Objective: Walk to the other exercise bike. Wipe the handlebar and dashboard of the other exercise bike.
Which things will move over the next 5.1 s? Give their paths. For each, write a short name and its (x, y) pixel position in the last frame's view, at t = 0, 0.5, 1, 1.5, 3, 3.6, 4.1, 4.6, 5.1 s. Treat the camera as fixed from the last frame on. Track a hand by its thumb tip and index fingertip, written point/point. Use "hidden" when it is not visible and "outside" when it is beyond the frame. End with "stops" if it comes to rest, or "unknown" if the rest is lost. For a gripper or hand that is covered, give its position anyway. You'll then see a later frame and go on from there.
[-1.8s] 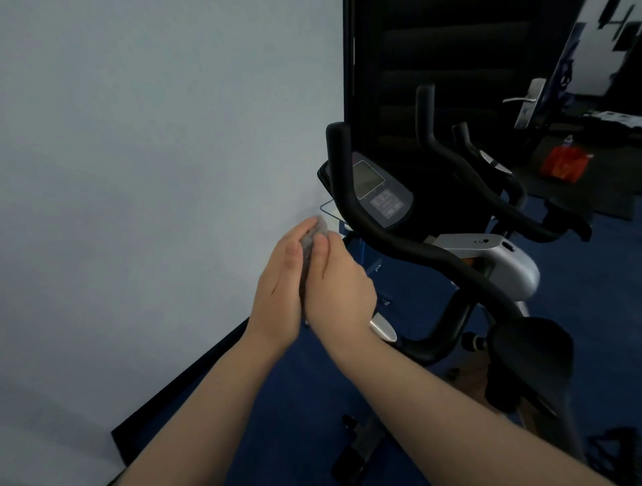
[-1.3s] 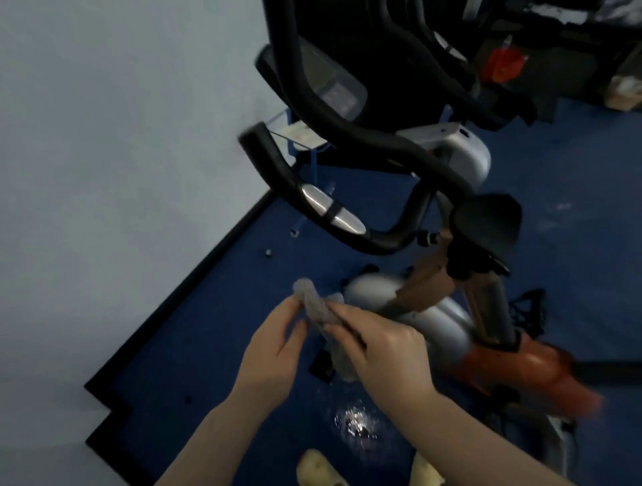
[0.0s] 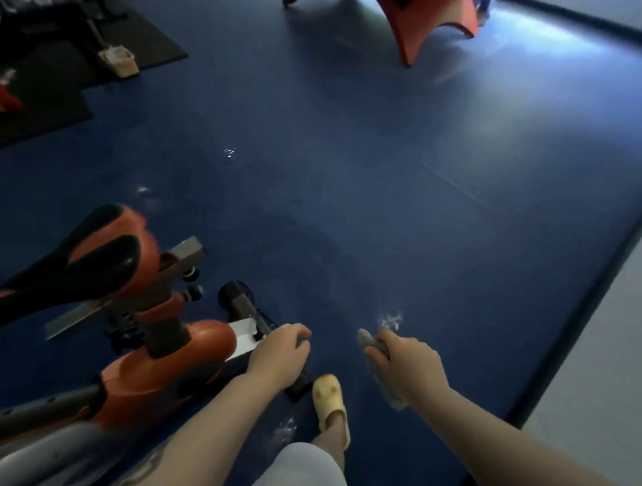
gray cleaning rag: (375, 363) (374, 223) (329, 139) (240, 131) outside outside outside outside outside
left hand: (305, 338)/(310, 331) (325, 210)/(329, 209) (300, 152)/(298, 153) (208, 161)/(209, 163) outside outside outside outside outside
right hand: (369, 343)/(380, 348) (369, 212)/(380, 219) (327, 133)/(337, 138) (239, 126)/(238, 125) outside outside outside outside outside

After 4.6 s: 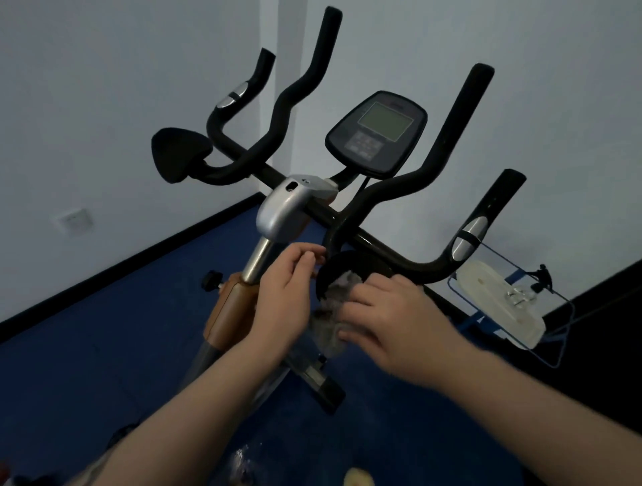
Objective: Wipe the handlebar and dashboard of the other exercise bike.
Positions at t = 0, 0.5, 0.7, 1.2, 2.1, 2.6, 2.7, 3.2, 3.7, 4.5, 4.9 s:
gray cleaning rag: (333, 313) (339, 238) (334, 238) (372, 250) (416, 257) (375, 253) (367, 233) (392, 251) (437, 244) (470, 178) (495, 185)
left hand: (308, 253)/(327, 252) (324, 253)/(337, 262) (324, 248)/(331, 262) (323, 255)/(331, 276) (340, 225)/(353, 230) (369, 237)/(368, 241) (368, 236)/(367, 241) (392, 229)/(393, 234) (413, 230)/(411, 238) stops
right hand: (342, 332)/(346, 324) (359, 250)/(349, 252) (352, 229)/(354, 249) (380, 259)/(374, 262) (429, 228)/(424, 242) (370, 234)/(369, 234) (365, 231)/(366, 234) (390, 271)/(389, 255) (457, 221)/(463, 235) (501, 158)/(489, 176) (529, 165)/(495, 170)

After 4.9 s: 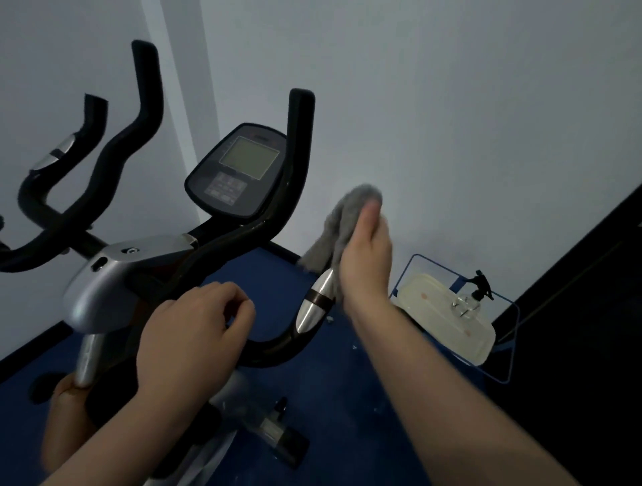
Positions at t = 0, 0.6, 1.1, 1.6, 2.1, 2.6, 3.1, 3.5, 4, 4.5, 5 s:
gray cleaning rag: (343, 228) (322, 249) (238, 332) (202, 328) (201, 322) (279, 320) (317, 216) (332, 300) (226, 325) (111, 347) (142, 301)
left hand: (245, 304)/(246, 317) (239, 300)/(240, 314) (157, 333)/(173, 320) (141, 337)/(159, 326) (149, 343)/(169, 332) (245, 303)/(252, 299) (242, 303)/(250, 303) (236, 300)/(247, 300) (127, 348)/(128, 339) (82, 365)/(106, 366) (95, 360)/(109, 365)
right hand: (371, 201)/(343, 209) (330, 244)/(323, 244) (255, 331)/(276, 346) (180, 327)/(200, 320) (203, 354)/(213, 317) (289, 307)/(293, 304) (348, 192)/(340, 212) (334, 297)/(311, 294) (222, 361)/(233, 329) (109, 346)/(99, 340) (142, 321)/(135, 316)

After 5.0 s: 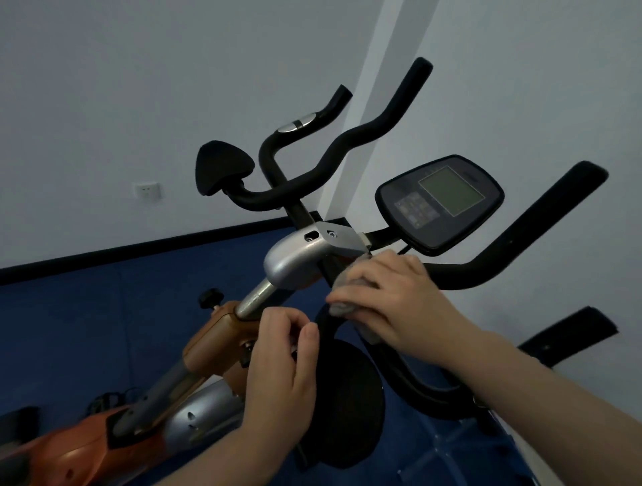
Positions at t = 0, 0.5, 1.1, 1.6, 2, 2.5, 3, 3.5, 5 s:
gray cleaning rag: (348, 289) (372, 268) (484, 252) (513, 262) (575, 191) (599, 158) (598, 183) (537, 230) (477, 262)
left hand: (313, 324)/(316, 333) (341, 274)/(351, 268) (373, 257)/(389, 251) (417, 230)/(426, 236) (444, 247)/(443, 254) (449, 250)/(446, 257) (444, 246)/(441, 259) (447, 244)/(441, 258) (366, 225)/(381, 229)
right hand: (346, 307)/(334, 297) (373, 281)/(367, 265) (475, 239)/(477, 224) (505, 264)/(516, 247) (573, 187)/(566, 179) (605, 156)/(592, 142) (607, 162)/(584, 146) (527, 223)/(545, 205) (473, 247)/(469, 232)

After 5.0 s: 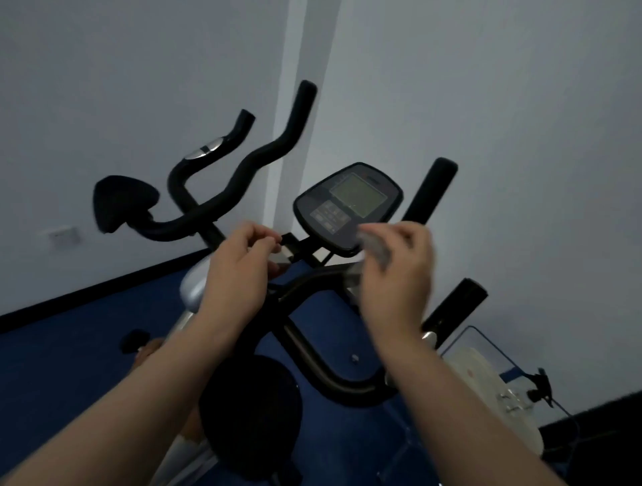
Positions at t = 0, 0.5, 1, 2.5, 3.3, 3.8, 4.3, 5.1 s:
gray cleaning rag: (369, 256) (317, 262) (277, 286) (248, 281) (210, 244) (281, 237) (253, 242) (324, 170)
left hand: (266, 239)/(280, 241) (215, 324)/(227, 326) (207, 326)/(216, 329) (227, 328)/(231, 338) (130, 274)/(140, 279) (205, 218)/(211, 224) (207, 224)/(214, 231) (278, 232)/(276, 238)
right hand: (363, 243)/(358, 231) (309, 252)/(315, 243) (268, 287)/(263, 287) (242, 286)/(229, 288) (213, 249)/(195, 237) (249, 244)/(251, 232) (222, 253)/(236, 229) (297, 197)/(301, 173)

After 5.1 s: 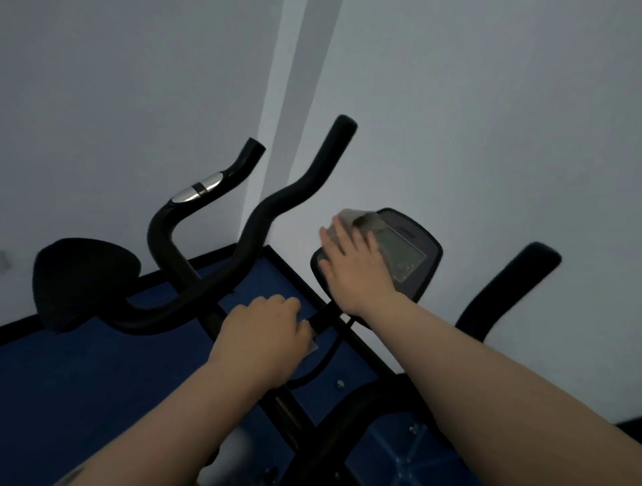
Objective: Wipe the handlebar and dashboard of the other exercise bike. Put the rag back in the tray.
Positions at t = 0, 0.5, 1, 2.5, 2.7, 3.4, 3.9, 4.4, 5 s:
gray cleaning rag: (356, 222) (418, 224) (434, 245) (318, 345) (302, 321) outside outside outside outside
left hand: (307, 310)/(299, 312) (308, 315)/(303, 312) (310, 314)/(305, 309) (265, 320)/(276, 311) (227, 344)/(241, 322) outside outside outside outside
right hand: (323, 256)/(326, 223) (368, 240)/(395, 210) (381, 261)/(412, 233) (293, 303)/(278, 298) (272, 323)/(262, 307) outside outside outside outside

